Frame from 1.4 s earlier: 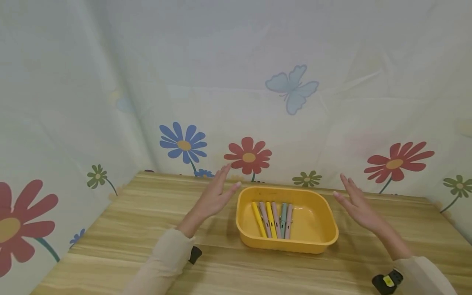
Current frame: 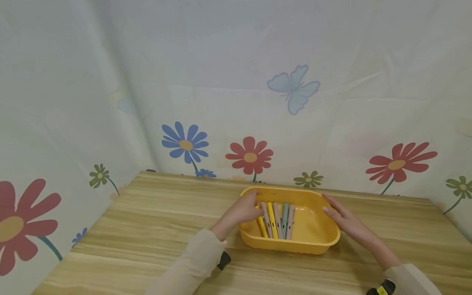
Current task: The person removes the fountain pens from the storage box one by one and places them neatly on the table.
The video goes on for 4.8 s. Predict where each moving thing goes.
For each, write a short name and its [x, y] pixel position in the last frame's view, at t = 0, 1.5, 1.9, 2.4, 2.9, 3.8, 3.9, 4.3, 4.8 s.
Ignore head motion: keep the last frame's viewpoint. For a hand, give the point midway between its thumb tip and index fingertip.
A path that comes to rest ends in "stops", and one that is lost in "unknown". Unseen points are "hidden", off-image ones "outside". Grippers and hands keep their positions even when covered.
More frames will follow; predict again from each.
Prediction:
yellow fountain pen: [261, 222] [261, 227] [260, 215] [261, 211] [259, 205] [237, 198] [235, 197] [228, 196] [225, 199]
left hand: [257, 200] [257, 218] [259, 218] [257, 207] [258, 196] [236, 187] [234, 186] [227, 187] [225, 190]

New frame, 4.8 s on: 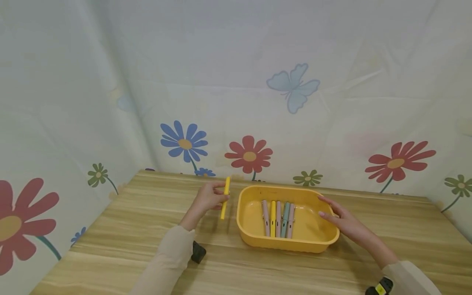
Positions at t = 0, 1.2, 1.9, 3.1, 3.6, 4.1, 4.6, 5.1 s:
yellow fountain pen: [225, 198] [224, 206] stops
left hand: [224, 189] [222, 198] [221, 202] [222, 193] [231, 191] [247, 195] [260, 201] [264, 206]

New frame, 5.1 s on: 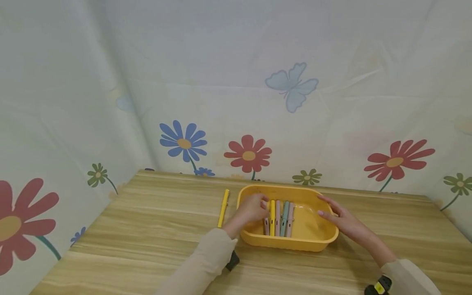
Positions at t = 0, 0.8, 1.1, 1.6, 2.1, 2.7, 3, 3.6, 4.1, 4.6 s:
lilac fountain pen: [266, 221] [267, 223] [265, 218] [263, 214] [262, 210] [258, 206] [253, 201] [239, 197] [226, 197] [218, 197]
left hand: [264, 206] [262, 212] [259, 210] [259, 212] [259, 200] [256, 194] [250, 191] [236, 186] [224, 187] [216, 188]

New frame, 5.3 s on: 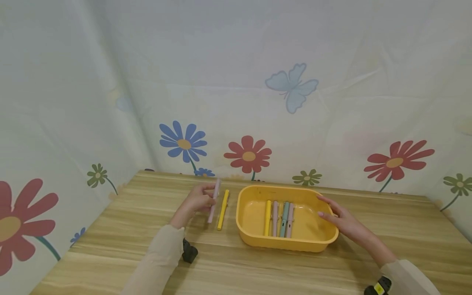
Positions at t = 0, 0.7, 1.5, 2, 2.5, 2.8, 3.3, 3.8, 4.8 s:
left hand: [212, 193] [213, 198] [212, 200] [212, 201] [211, 201] [209, 199] [215, 191] [233, 191] [264, 203]

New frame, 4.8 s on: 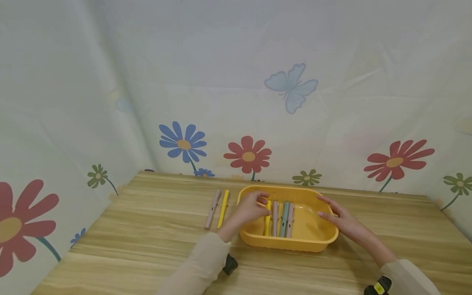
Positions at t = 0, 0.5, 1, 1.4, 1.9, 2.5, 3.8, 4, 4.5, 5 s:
yellow fountain pen: [267, 219] [267, 219] [269, 217] [269, 214] [268, 215] [269, 213] [253, 198] [248, 198] [233, 198] [218, 198]
left hand: [264, 203] [264, 212] [264, 220] [262, 221] [264, 220] [264, 207] [252, 189] [247, 189] [232, 189] [217, 189]

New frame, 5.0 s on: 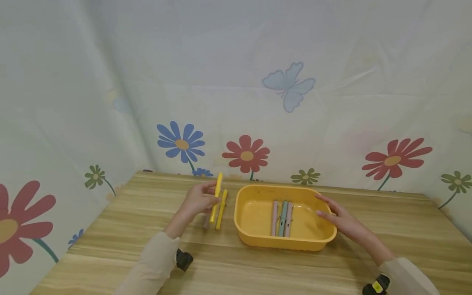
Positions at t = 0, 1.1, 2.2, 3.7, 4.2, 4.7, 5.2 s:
yellow fountain pen: [216, 197] [203, 202] [202, 207] [200, 210] stops
left hand: [216, 189] [202, 194] [201, 200] [202, 192] [213, 189] [230, 191] [249, 194]

